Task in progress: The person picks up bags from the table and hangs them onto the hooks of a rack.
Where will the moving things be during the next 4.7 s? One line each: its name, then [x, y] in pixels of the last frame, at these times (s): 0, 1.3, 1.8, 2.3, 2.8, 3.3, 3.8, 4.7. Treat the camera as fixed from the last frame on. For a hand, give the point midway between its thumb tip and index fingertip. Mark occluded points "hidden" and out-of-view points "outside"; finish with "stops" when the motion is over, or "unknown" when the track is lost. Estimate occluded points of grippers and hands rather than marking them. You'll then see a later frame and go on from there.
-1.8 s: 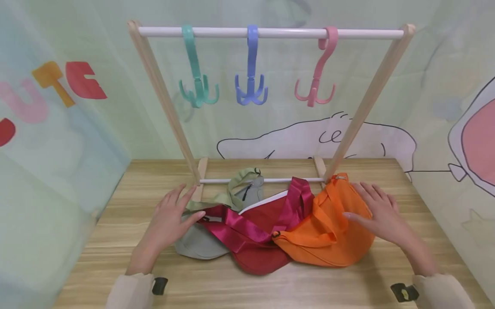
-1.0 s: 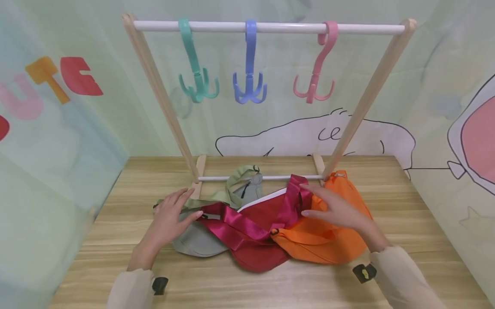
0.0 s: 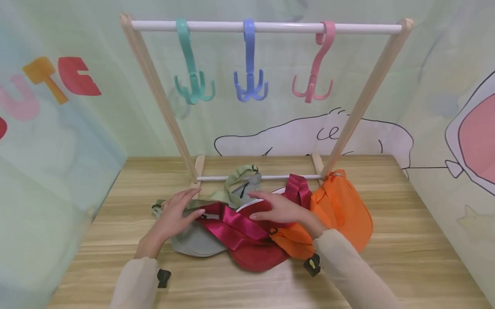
left hand: [194, 199] [195, 201] [195, 204] [196, 207] [198, 210] [198, 208] [200, 202] [194, 199]
right hand: [241, 204] [218, 203] [215, 202] [215, 204] [214, 207] [215, 208] [217, 207] [228, 208]

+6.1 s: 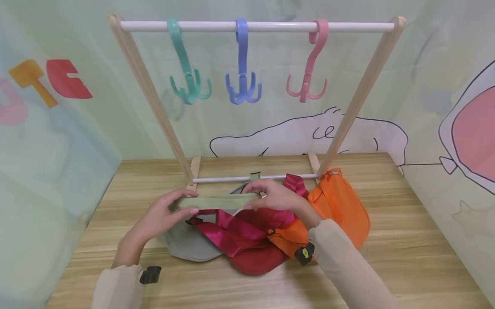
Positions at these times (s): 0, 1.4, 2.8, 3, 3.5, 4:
left hand: [189, 203] [182, 192] [173, 174] [172, 172] [170, 171] [168, 170]
right hand: [236, 200] [238, 187] [238, 166] [238, 166] [238, 164] [237, 160]

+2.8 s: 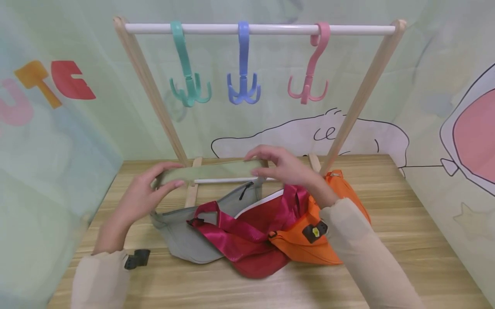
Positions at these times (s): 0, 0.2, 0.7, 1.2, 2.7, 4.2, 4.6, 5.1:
left hand: [175, 174] [174, 172] [172, 171] [170, 170] [159, 170] [153, 159] [154, 156] [154, 152]
right hand: [240, 167] [239, 167] [240, 165] [239, 161] [246, 159] [233, 149] [233, 146] [233, 145]

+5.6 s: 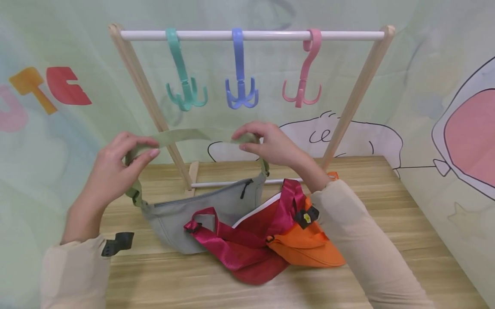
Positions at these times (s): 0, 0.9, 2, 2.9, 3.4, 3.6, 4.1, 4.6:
grey bag with green strap: [198, 209] [203, 204] [204, 197] [202, 192] stops
left hand: [150, 151] [150, 141] [154, 128] [151, 111] [154, 107] [155, 108] stops
right hand: [229, 145] [226, 137] [221, 128] [217, 112] [216, 108] [215, 109] [216, 109] [218, 106]

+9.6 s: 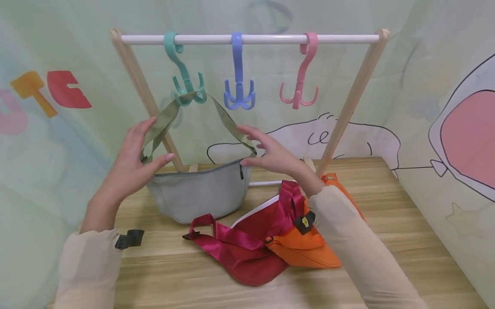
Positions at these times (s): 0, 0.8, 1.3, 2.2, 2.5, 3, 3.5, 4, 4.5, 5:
left hand: [158, 138] [171, 147] [186, 159] [206, 185] [215, 200] [227, 226] [229, 238] [229, 241] [228, 245] [228, 247]
right hand: [231, 144] [244, 156] [249, 165] [252, 187] [251, 197] [248, 216] [246, 233] [246, 239] [247, 246] [248, 250]

